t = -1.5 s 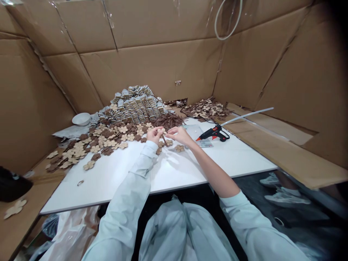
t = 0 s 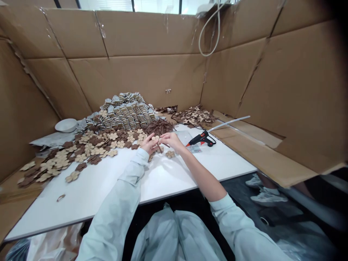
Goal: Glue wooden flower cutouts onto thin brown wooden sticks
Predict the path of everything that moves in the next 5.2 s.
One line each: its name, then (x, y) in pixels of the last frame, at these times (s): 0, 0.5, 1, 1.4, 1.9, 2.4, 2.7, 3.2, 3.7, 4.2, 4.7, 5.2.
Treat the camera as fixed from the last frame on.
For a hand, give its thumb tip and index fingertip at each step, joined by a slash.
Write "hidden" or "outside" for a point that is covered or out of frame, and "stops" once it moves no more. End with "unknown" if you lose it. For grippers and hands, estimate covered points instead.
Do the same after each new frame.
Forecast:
wooden flower with brown stems: (156, 139) (165, 131) hidden hidden hidden hidden hidden hidden hidden hidden hidden hidden
thin brown stick: hidden hidden hidden hidden (151, 129) (157, 136) (160, 132) (163, 137) (164, 140) (160, 141) (163, 142) (174, 141)
left hand: (158, 138)/(155, 133) (147, 138)/(145, 139) (155, 139)/(153, 136) (152, 135)/(153, 135) (148, 124)/(147, 126) (147, 137)/(148, 131) (159, 133)/(159, 128) (163, 133)/(161, 133) (165, 132)/(164, 134) (161, 131)/(158, 134) (163, 133)/(161, 137) (167, 151)/(164, 154)
right hand: (160, 140)/(161, 142) (169, 134)/(171, 134) (177, 127)/(175, 124) (174, 128)/(173, 127) (155, 142)/(152, 129) (161, 137)/(160, 136) (163, 133)/(162, 131) (163, 134)/(163, 133) (163, 136)/(164, 135) (164, 143)/(163, 140) (163, 139)/(161, 140) (172, 136)/(173, 138)

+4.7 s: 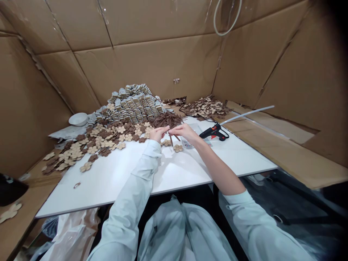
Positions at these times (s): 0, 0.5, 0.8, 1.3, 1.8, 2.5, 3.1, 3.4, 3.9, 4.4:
thin brown stick: (170, 136) (181, 134) (182, 135) (178, 140) (173, 142) (174, 142) (173, 142) (172, 141) (169, 142) (170, 144)
light wooden flower cutout: (178, 148) (178, 148) (178, 148) (170, 139) (168, 135) (168, 133) (169, 133) (167, 133) (167, 133) (168, 135)
left hand: (170, 126)/(169, 130) (175, 145)/(171, 148) (175, 148)/(173, 149) (171, 138)/(166, 138) (167, 130)/(166, 129) (173, 132)/(168, 130) (171, 130)/(169, 129) (171, 130)/(168, 129) (170, 131)/(168, 129) (171, 134)/(170, 132)
right hand: (170, 132)/(168, 133) (179, 130)/(180, 131) (180, 129)/(180, 131) (176, 135)/(174, 137) (172, 137)/(170, 137) (171, 137)/(170, 136) (171, 139)/(171, 141) (173, 135)/(171, 136) (173, 137)/(172, 139) (172, 138)/(173, 142)

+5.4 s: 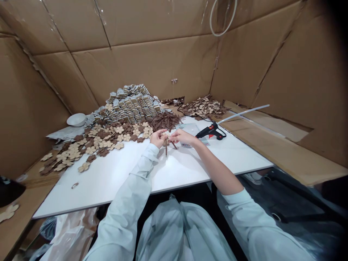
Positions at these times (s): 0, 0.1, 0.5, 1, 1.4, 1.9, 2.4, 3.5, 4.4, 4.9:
thin brown stick: (166, 146) (166, 146) (167, 144) (167, 140) (170, 124) hidden hidden hidden hidden hidden
light wooden flower cutout: (166, 136) (166, 136) (167, 136) (165, 133) (169, 117) hidden hidden hidden hidden hidden
thin brown stick: hidden hidden hidden hidden hidden hidden hidden (160, 131) (161, 129) (153, 119)
left hand: (169, 136)/(167, 131) (169, 135)/(168, 131) (169, 132)/(168, 131) (158, 126)/(158, 125) (141, 129)/(142, 130) (148, 128)/(148, 131) (149, 138)/(146, 130) (162, 133)/(163, 127) (153, 127)/(150, 126) (151, 125)/(152, 125)
right hand: (169, 139)/(170, 143) (169, 139)/(170, 142) (170, 138)/(172, 142) (171, 136)/(170, 139) (174, 123)/(172, 123) (167, 127)/(166, 120) (158, 135)/(154, 133) (164, 131)/(162, 125) (169, 124)/(168, 123) (155, 109)/(156, 106)

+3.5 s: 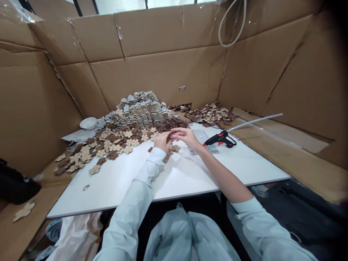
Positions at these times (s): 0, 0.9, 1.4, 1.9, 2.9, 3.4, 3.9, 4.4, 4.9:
thin brown stick: (169, 136) (170, 135) (162, 124) (159, 132) (169, 139) (169, 141) (167, 142) (173, 147) hidden
left hand: (171, 138)/(172, 132) (162, 132)/(159, 131) (160, 130)/(161, 130) unknown
right hand: (174, 136)/(171, 131) (178, 129)/(177, 128) (165, 114)/(166, 112) (161, 128)/(158, 122) (170, 136)/(171, 135) (169, 138)/(170, 138) (178, 145)/(174, 144) (221, 143)/(219, 143) (221, 138)/(223, 133)

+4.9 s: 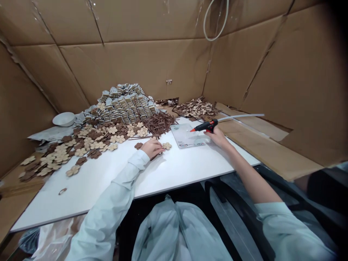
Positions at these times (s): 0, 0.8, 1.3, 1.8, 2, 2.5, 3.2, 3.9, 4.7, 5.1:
black hot glue gun: (206, 126) (178, 133) (178, 132) (172, 132) (174, 132) (179, 131) (174, 133) stops
left hand: (165, 150)/(162, 151) (168, 152)/(168, 151) (168, 152)/(168, 151) (158, 154)/(157, 157) (162, 155)/(161, 159) (162, 153)/(159, 156) (157, 156)/(153, 160) (159, 157)/(156, 161) stops
right hand: (205, 132)/(207, 127) (186, 136)/(184, 130) (187, 135)/(184, 129) (179, 136)/(178, 128) (181, 135)/(180, 128) (183, 136)/(184, 130) (180, 137)/(180, 130) stops

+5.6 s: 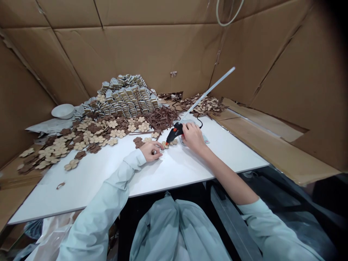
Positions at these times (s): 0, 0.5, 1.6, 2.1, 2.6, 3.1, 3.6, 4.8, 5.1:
black hot glue gun: (176, 131) (206, 120) (212, 126) stops
thin brown stick: hidden (156, 148) (170, 132) (168, 134) (171, 134) (182, 130) (185, 129) (181, 135) (181, 136)
light wooden flower cutout: (165, 145) (165, 145) (165, 145) (165, 145) (165, 145) (165, 145) (169, 143) (175, 128) (176, 127)
left hand: (162, 155)/(157, 158) (159, 144)/(156, 149) (170, 120)/(171, 121) (168, 122)/(167, 124) (169, 125)/(169, 125) (173, 132)/(170, 135) (174, 140)/(172, 138) (175, 124)/(172, 122) (176, 125)/(175, 124)
right hand: (184, 135)/(182, 126) (203, 124)/(208, 121) (168, 124)/(166, 130) (168, 129)/(166, 132) (169, 130)/(167, 131) (180, 125)/(179, 128) (184, 124)/(182, 126) (178, 131)/(177, 135) (178, 131)/(178, 135)

